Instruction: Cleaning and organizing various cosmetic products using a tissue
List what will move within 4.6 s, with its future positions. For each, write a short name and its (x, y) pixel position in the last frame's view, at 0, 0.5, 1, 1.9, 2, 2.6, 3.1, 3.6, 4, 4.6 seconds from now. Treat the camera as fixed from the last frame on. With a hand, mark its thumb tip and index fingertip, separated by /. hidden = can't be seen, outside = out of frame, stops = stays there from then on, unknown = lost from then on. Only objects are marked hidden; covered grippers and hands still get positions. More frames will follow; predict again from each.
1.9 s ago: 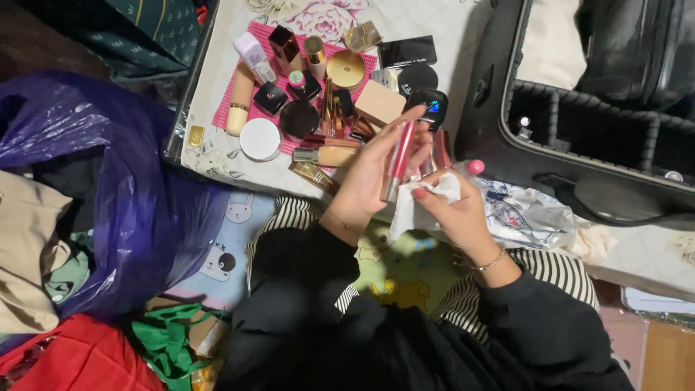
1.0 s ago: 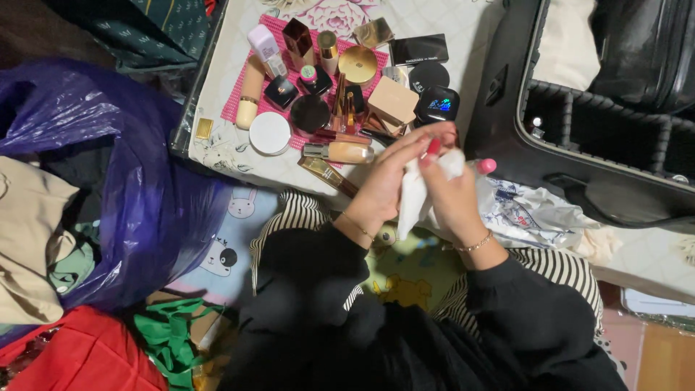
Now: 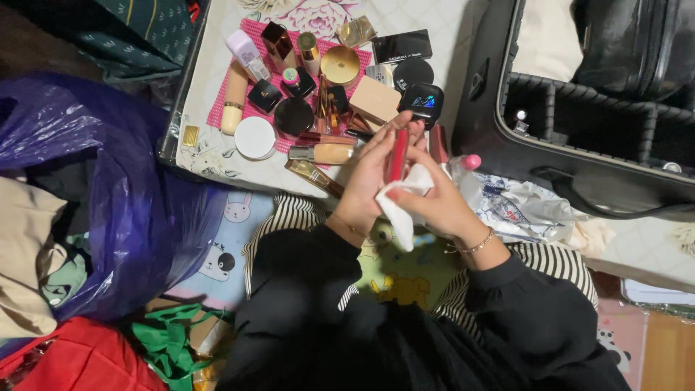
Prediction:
red lip gloss tube: (397, 165) (404, 172) (406, 184) (408, 166) (423, 150) (423, 146) (409, 163) (405, 163) (421, 149) (421, 154)
white tissue: (402, 204) (421, 192) (426, 188) (412, 205) (414, 196) (410, 192) (411, 208) (409, 206) (412, 194) (416, 199)
left hand: (394, 129)/(409, 112) (407, 136)/(428, 123) (416, 132)/(431, 130) (415, 133)/(429, 125) (417, 132)/(429, 123) (416, 137)/(426, 122) (409, 136)/(420, 119) (410, 130)/(417, 113) (414, 132)/(432, 118) (413, 135)/(430, 121)
right hand: (387, 202)/(395, 158) (410, 177)/(421, 164) (426, 157)/(422, 156) (390, 196)/(404, 163) (412, 166)/(421, 163) (405, 164)/(414, 161) (392, 196)/(403, 162) (393, 192)/(403, 161) (411, 162)/(425, 168) (408, 172)/(420, 169)

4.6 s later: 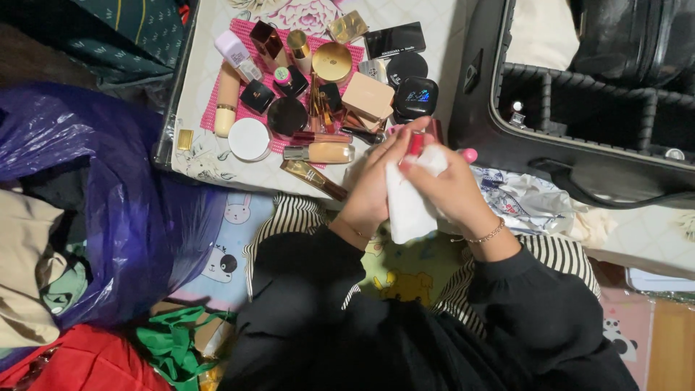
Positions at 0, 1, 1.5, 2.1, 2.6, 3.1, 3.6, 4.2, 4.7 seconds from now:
red lip gloss tube: (414, 151) (406, 150) (403, 150) (416, 141) (406, 148) (397, 156) (399, 153) (422, 142) (449, 126)
white tissue: (410, 197) (415, 183) (412, 204) (415, 188) (425, 175) (402, 208) (403, 210) (418, 190) (430, 172)
left hand: (405, 132)/(422, 117) (419, 138)/(436, 124) (398, 133)/(407, 100) (404, 140)/(417, 109) (419, 150)/(430, 124) (391, 134)/(403, 104) (393, 133)/(408, 112) (409, 138)/(420, 125) (422, 151)/(427, 134)
right hand: (401, 170)/(413, 166) (424, 140)/(418, 145) (384, 184)/(400, 137) (410, 161)/(416, 150) (443, 129)/(428, 145) (384, 197)/(393, 154) (389, 194)/(393, 161) (416, 151)/(420, 157) (438, 137)/(443, 130)

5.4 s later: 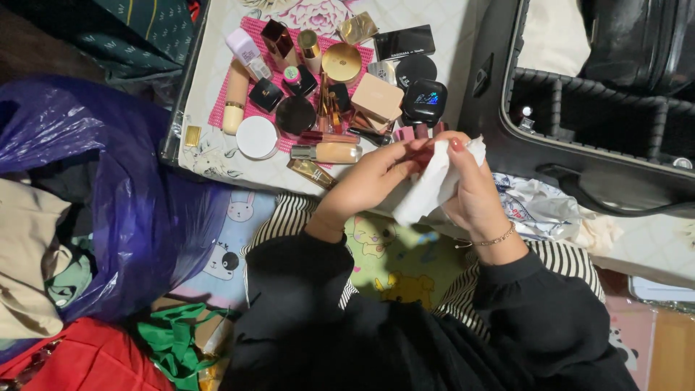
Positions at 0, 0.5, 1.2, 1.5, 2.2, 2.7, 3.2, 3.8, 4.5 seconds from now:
red lip gloss tube: (419, 157) (419, 159) (417, 155) (418, 155) (417, 153) (426, 145) (432, 139) (424, 144) (405, 132)
white tissue: (432, 182) (432, 187) (427, 187) (428, 187) (428, 184) (427, 187) (425, 185) (421, 199) (416, 192)
left hand: (417, 164)/(426, 150) (417, 161)/(424, 148) (413, 159)/(421, 145) (416, 157)/(425, 142) (417, 157)/(419, 158) (404, 151)/(421, 166) (396, 135)/(431, 151) (424, 149)/(427, 128) (399, 131)/(418, 122)
right hand: (456, 136)/(434, 139) (450, 143)/(432, 144) (447, 137)/(424, 138) (446, 134)/(425, 139) (447, 134)/(422, 138) (410, 157)/(426, 119) (420, 153)/(421, 127) (400, 177)/(416, 125) (401, 169)/(415, 139)

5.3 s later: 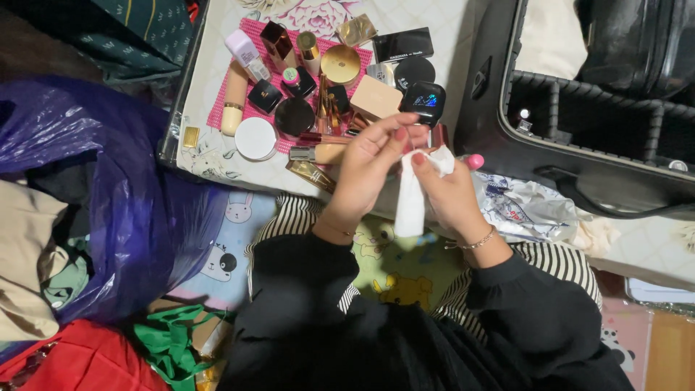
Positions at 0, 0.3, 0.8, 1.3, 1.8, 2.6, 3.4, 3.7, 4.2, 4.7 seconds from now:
red lip gloss tube: (406, 147) (410, 161) (426, 169) (422, 152) (401, 155) (395, 156) (419, 154) (389, 150) (419, 169) (394, 158)
white tissue: (414, 189) (425, 198) (437, 197) (417, 196) (417, 201) (409, 206) (427, 186) (414, 203) (429, 193) (424, 212)
left hand: (402, 129)/(413, 113) (404, 132)/(421, 126) (429, 148)/(456, 133) (416, 132)/(438, 130) (388, 123)/(403, 111) (384, 119)/(395, 98) (416, 138)/(433, 125) (372, 109)/(391, 96) (415, 137)/(432, 131) (379, 115)/(395, 104)
right hand: (417, 155)/(415, 157) (414, 163)/(411, 160) (442, 141)/(426, 161) (419, 154)/(422, 159) (410, 167)/(405, 160) (398, 173)/(399, 159) (430, 149)/(425, 152) (400, 171)/(398, 167) (431, 154)/(420, 155) (400, 184)/(392, 160)

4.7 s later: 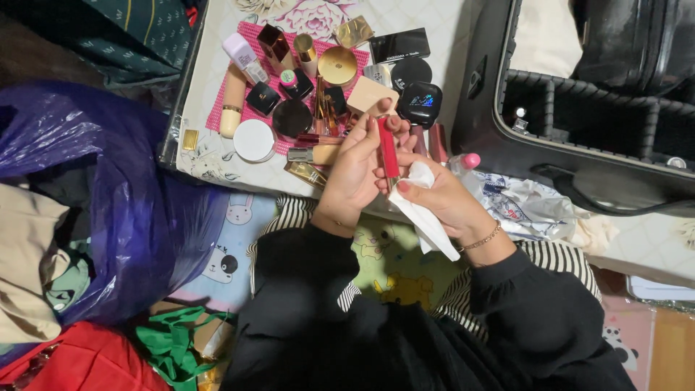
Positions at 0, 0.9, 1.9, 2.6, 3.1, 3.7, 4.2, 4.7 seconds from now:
red lip gloss tube: (389, 157) (395, 151) (431, 145) (440, 146) hidden hidden hidden hidden
white tissue: (419, 211) (411, 205) (424, 208) (439, 210) (545, 190) (625, 160) (621, 155) (611, 158)
black rectangular lipstick with silver end: (519, 125) (519, 125) (519, 125) (519, 125) (519, 125) (519, 125) (533, 114) (550, 100)
left hand: (373, 115)/(389, 104) (382, 118)/(395, 101) (432, 160)/(427, 134) (435, 144)/(427, 124) (533, 114)/(547, 106) (533, 89)/(528, 102) (522, 109)/(516, 114) (544, 101)/(536, 87)
right hand: (395, 184)/(387, 160) (402, 164)/(401, 174) (430, 168)/(424, 171) (448, 177)/(447, 166) (568, 167)/(583, 151) (652, 138)/(667, 123) (648, 132)/(663, 121) (644, 133)/(657, 120)

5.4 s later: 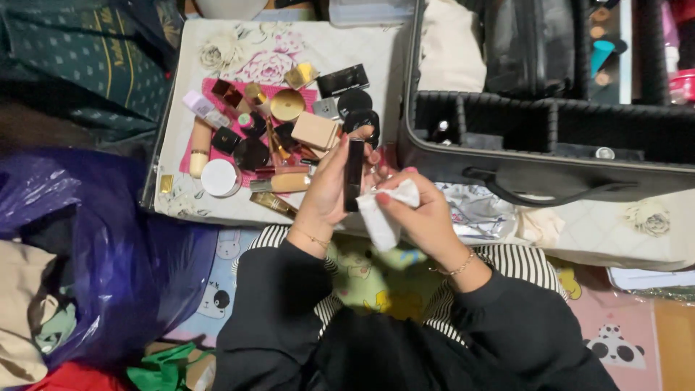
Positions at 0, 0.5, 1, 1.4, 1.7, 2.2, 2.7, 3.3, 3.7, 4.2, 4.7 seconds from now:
white tissue: (382, 214) (359, 188) (348, 219) (349, 226) (344, 241) (352, 238) (351, 231) (351, 221) (361, 205) (350, 219) (358, 218)
black rectangular lipstick with silver end: (354, 175) (348, 172) (341, 168) (356, 176) (368, 188) (372, 201) (366, 199) (342, 170) (342, 171) (343, 172) (349, 171)
left hand: (345, 138)/(368, 129) (348, 163)/(363, 157) (324, 147)/(344, 135) (355, 193)/(367, 158) (376, 202)/(370, 175) (381, 207)/(372, 186) (379, 204)/(369, 185) (336, 155)/(361, 145) (351, 159)/(372, 148) (330, 151)/(353, 136) (338, 155)/(358, 140)
right hand: (375, 201)/(383, 192) (355, 155)/(371, 160) (344, 196)/(357, 176) (352, 191)/(361, 177) (356, 198)/(365, 184) (358, 198)/(364, 189) (356, 203)/(360, 190) (345, 199)/(350, 181) (368, 172)/(373, 185) (342, 209)/(348, 182) (341, 196)/(352, 184)

